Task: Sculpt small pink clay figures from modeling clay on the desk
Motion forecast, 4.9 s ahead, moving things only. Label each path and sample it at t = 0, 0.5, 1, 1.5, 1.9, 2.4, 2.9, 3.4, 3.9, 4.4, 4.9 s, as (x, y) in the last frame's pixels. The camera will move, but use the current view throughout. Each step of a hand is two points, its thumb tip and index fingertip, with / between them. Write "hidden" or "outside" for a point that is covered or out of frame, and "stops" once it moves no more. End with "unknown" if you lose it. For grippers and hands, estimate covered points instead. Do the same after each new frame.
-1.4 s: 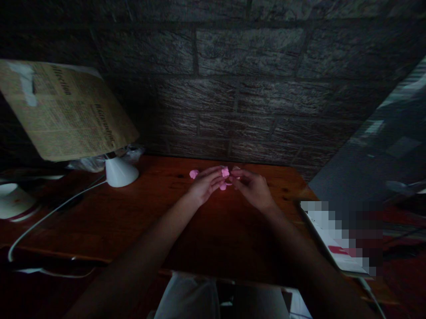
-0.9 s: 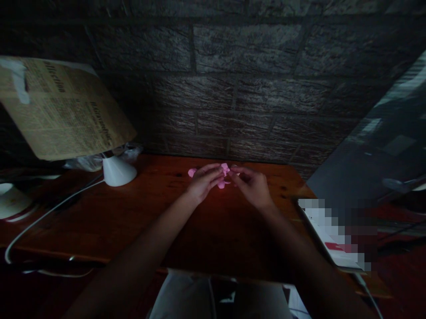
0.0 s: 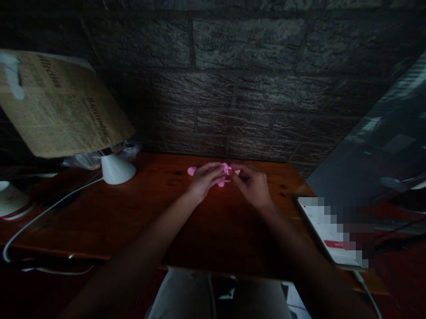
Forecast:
small pink clay figure: (226, 168) (226, 169) (223, 169) (225, 168) (225, 170) (226, 169) (226, 169) (225, 169) (222, 167) (226, 168) (226, 178)
right hand: (231, 172)/(227, 168) (231, 173)/(225, 167) (229, 173)/(225, 171) (230, 171)/(227, 170) (232, 172)/(226, 169) (232, 172)/(226, 169) (232, 173)/(226, 170) (231, 172)/(225, 168) (232, 172)/(227, 171) (227, 172)/(224, 175) (229, 179)/(227, 179)

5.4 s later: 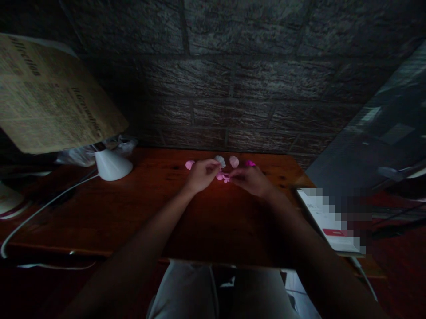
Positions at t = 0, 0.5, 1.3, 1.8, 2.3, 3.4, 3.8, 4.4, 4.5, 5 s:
small pink clay figure: (226, 178) (225, 180) (225, 180) (225, 180) (225, 180) (231, 192) stops
pink clay lump: (189, 165) (198, 163) (212, 159) (213, 158) (216, 161) (225, 170) (224, 169) stops
left hand: (222, 168)/(223, 168) (216, 166)/(217, 165) (216, 164)/(215, 155) (218, 163)/(216, 156) (220, 166)/(219, 158) (229, 176)/(230, 168) (228, 173)/(229, 164) (228, 172)/(228, 166) (226, 170)/(225, 164) (226, 170)/(228, 160)
right hand: (231, 180)/(225, 181) (236, 177)/(230, 178) (231, 167)/(228, 167) (223, 177)/(220, 176) (223, 179)/(221, 179) (229, 168)/(226, 170) (228, 167)/(226, 167) (228, 169)/(226, 170) stops

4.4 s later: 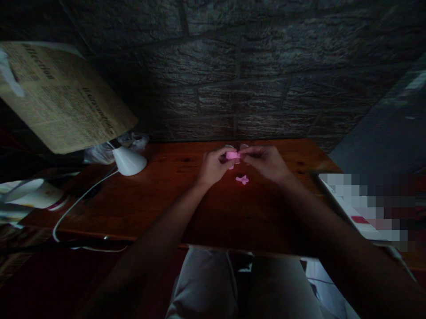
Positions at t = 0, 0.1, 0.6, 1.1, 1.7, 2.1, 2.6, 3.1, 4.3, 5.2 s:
pink clay lump: (232, 155) (229, 154) (232, 153) (233, 156) (219, 155) (210, 155) (198, 155) stops
tiny pinch of pink clay: hidden hidden hidden hidden (241, 146) (241, 146) (240, 149) (238, 152) (259, 132) (244, 147)
right hand: (238, 155)/(235, 157) (236, 156)/(233, 155) (236, 156)/(234, 158) (238, 156)/(235, 159) (243, 146)/(239, 146) (244, 148)/(236, 143) (241, 149)/(240, 147) (241, 153)/(237, 149) (261, 134)/(259, 131) (243, 141)/(240, 145)

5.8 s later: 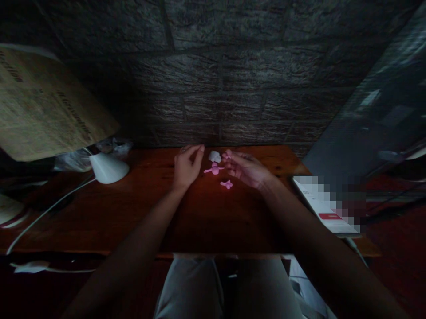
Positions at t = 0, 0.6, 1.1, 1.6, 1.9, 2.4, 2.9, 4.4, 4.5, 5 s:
tiny pinch of pink clay: (226, 156) hidden hidden hidden hidden (221, 166) (219, 164) hidden hidden (219, 166)
left hand: (202, 150)/(205, 150) (226, 170)/(229, 156) (225, 170)/(226, 158) (222, 167)/(225, 161) (220, 162)/(224, 160) (224, 168)/(222, 166) (221, 166)/(224, 164) (224, 171)/(225, 166) (225, 171)/(226, 166) (223, 168)/(220, 167)
right hand: (222, 154)/(222, 158) (221, 165)/(222, 160) (218, 162)/(218, 162) (217, 163)/(216, 164) (217, 160)/(219, 163) (218, 161)/(219, 164) (220, 163)/(219, 162) (218, 168)/(216, 161) stops

